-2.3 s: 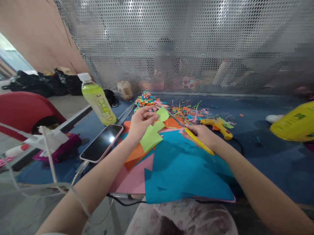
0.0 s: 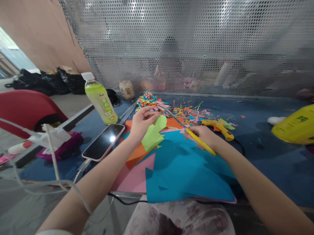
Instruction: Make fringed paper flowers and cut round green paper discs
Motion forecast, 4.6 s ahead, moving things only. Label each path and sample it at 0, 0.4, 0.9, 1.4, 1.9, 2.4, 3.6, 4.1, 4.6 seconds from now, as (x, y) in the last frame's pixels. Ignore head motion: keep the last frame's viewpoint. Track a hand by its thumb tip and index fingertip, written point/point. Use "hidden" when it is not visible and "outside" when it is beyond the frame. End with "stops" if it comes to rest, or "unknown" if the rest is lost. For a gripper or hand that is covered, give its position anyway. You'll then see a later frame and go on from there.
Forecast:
left hand: (161, 115)/(156, 108) (162, 116)/(157, 109) (160, 115)/(155, 110) (165, 117)/(161, 113) (165, 117)/(160, 113) (165, 118)/(160, 114) (164, 117)/(159, 112) (164, 117)/(159, 110) (162, 115)/(156, 108)

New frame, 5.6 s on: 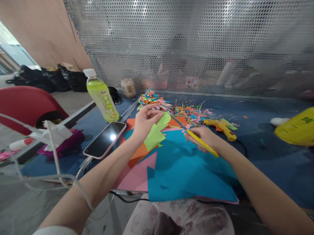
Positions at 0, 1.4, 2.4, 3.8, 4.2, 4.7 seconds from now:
light green paper sheet: (154, 136) (154, 137) (158, 129) (160, 126) (155, 120) (156, 122)
left hand: (164, 114)/(158, 106) (164, 115)/(162, 110) (164, 131)/(168, 127) (162, 125)/(164, 122) (158, 124)/(161, 123) (159, 128)/(163, 127)

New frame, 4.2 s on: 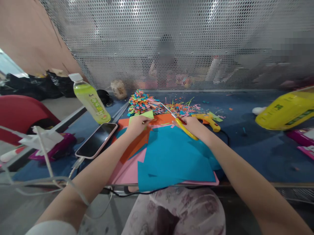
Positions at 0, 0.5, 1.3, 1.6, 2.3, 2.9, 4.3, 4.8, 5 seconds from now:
yellow-handled scissors: (180, 123) (180, 123) (180, 123) (180, 122) (181, 120) (182, 120) (186, 117) stops
light green paper sheet: (141, 117) (141, 119) (134, 121) stops
left hand: (148, 122)/(151, 121) (150, 125)/(154, 125) (151, 125)/(155, 123) (148, 119)/(151, 116) (149, 123)/(154, 112) (154, 123)/(151, 122) (155, 125)/(150, 130) (160, 123)/(154, 127) (162, 121)/(153, 126)
right hand: (174, 124)/(181, 128) (173, 123)/(180, 127) (174, 123)/(180, 129) (175, 122)/(180, 127) (177, 121)/(183, 125) (178, 121)/(184, 124) (182, 116)/(188, 121) stops

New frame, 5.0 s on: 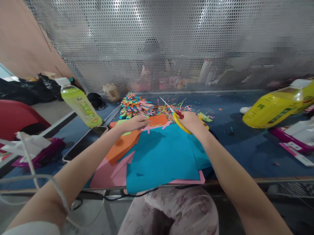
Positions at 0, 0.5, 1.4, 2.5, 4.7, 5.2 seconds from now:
yellow-handled scissors: (176, 117) (169, 119) (174, 117) (177, 114) (177, 116) (177, 117)
smartphone in pink case: (86, 144) (86, 144) (86, 144) (90, 143) (104, 152) (104, 152)
bunch of thin paper scraps: (153, 127) (156, 124) (168, 112) hidden hidden hidden
left hand: (152, 123)/(144, 128) (157, 123)/(151, 127) (166, 108)/(167, 109) (101, 141)/(86, 138) (78, 144)/(77, 132) (98, 141)/(83, 125)
right hand: (172, 117)/(178, 121) (160, 127)/(166, 124) (167, 122)/(171, 122) (170, 119)/(176, 119) (174, 119)/(178, 120) (174, 120)/(178, 120)

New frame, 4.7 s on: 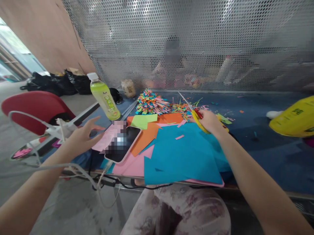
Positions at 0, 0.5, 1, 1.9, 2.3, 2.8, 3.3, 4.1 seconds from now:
yellow-handled scissors: (195, 115) (194, 117) (192, 119) (188, 127) stops
left hand: (102, 133)/(101, 123) (119, 133)/(106, 117) (118, 132)/(101, 114) (99, 144)/(102, 129) (90, 150)/(99, 138) (92, 151)/(102, 142) (98, 145)/(100, 131) (113, 131)/(117, 123)
right hand: (191, 118)/(195, 120) (191, 119)/(195, 120) (191, 121)/(193, 120) (181, 129)/(186, 127) stops

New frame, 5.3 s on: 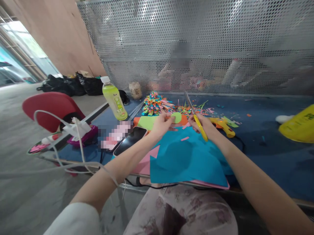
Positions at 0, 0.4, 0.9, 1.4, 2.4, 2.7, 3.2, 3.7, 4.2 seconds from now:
yellow-handled scissors: (197, 120) (192, 124) stops
round green paper disc: (176, 117) (165, 111) (167, 109) stops
left hand: (179, 117)/(174, 119) (167, 112)/(164, 112) (168, 110)/(166, 113) stops
right hand: (186, 120)/(191, 122) (184, 124)/(188, 127) (181, 125)/(186, 130) (181, 125)/(185, 131) (182, 127)/(187, 132) (183, 127)/(185, 132) stops

